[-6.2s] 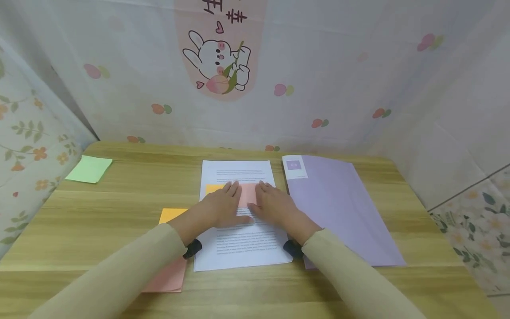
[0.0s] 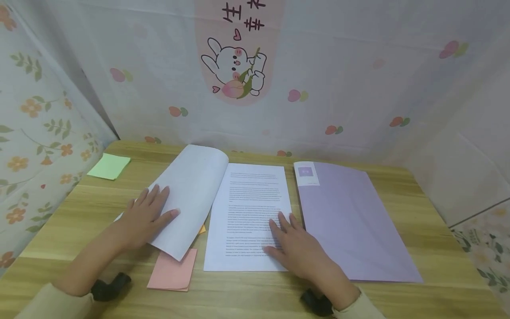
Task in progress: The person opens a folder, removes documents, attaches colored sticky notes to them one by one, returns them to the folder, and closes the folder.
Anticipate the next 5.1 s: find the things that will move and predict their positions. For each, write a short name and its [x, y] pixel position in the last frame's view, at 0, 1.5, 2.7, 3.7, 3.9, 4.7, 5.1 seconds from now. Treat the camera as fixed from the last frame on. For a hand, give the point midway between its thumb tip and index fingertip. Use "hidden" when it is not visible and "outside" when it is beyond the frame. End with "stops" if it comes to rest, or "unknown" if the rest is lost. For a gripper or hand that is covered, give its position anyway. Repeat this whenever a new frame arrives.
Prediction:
green sticky note pad: [109, 167] [115, 162] [121, 160] [221, 183] [239, 188] [254, 194] [255, 193]
left hand: [175, 201] [109, 164] [118, 152] [223, 176] [240, 181] [250, 179] [248, 179]

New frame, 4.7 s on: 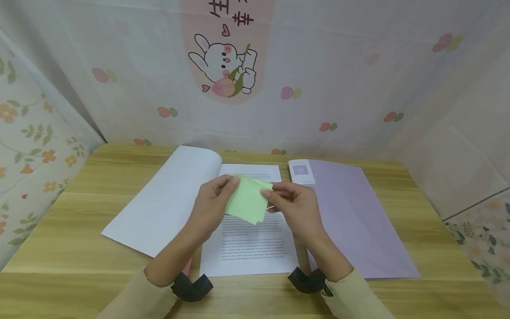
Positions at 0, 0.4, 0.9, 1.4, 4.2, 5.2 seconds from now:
green sticky note pad: [248, 199] [248, 198] [248, 198] [246, 201] [80, 266] [88, 267]
single green sticky note: hidden hidden hidden [248, 197] [233, 212] [235, 211]
left hand: [244, 181] [242, 181] [241, 181] [238, 182] [64, 250] [82, 251]
right hand: [267, 191] [270, 189] [270, 191] [271, 193] [247, 199] [248, 200]

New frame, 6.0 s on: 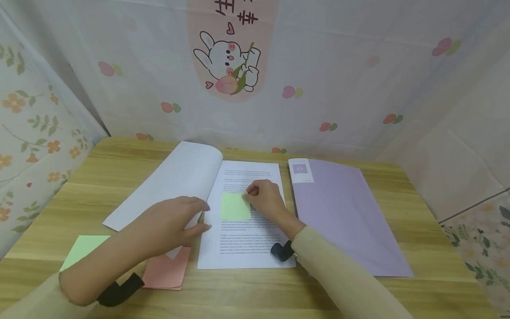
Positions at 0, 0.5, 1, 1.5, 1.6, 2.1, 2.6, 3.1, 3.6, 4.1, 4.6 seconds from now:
left hand: [209, 221] [227, 214] [232, 216] [229, 217] [230, 217] [230, 213] [229, 215] [230, 211] [229, 215] [175, 201] [113, 202]
right hand: [247, 196] [248, 196] [248, 195] [247, 192] [240, 194] [231, 206] [246, 203] [246, 204] [244, 206] [257, 217] [261, 227]

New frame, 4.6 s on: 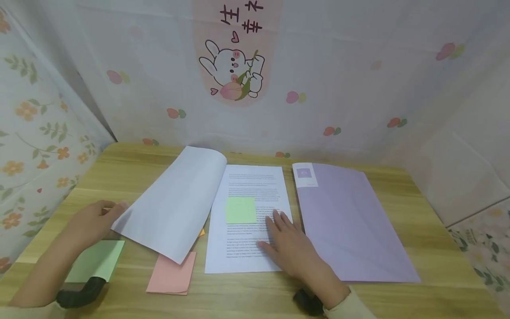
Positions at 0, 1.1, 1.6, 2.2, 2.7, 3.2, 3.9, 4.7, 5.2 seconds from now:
stapled white printed document: [219, 213] [220, 213] [221, 214] [221, 213] [222, 213] [235, 214] [253, 217] stops
left hand: [120, 206] [143, 212] [147, 227] [149, 228] [148, 206] [191, 202] [253, 214] [276, 238] [249, 216]

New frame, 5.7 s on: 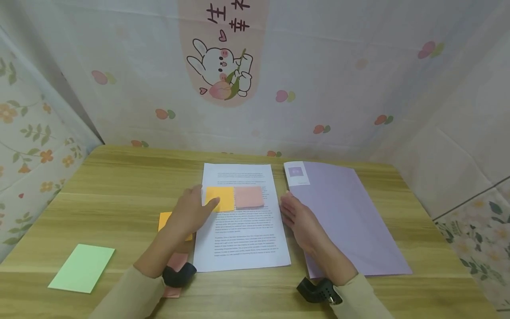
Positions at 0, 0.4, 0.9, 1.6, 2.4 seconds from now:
stapled white printed document: [241, 215] [240, 216] [241, 217] [240, 209] [269, 219]
left hand: [211, 194] [208, 198] [209, 192] [212, 182] [235, 188]
right hand: [287, 197] [286, 197] [285, 199] [288, 199] [305, 208]

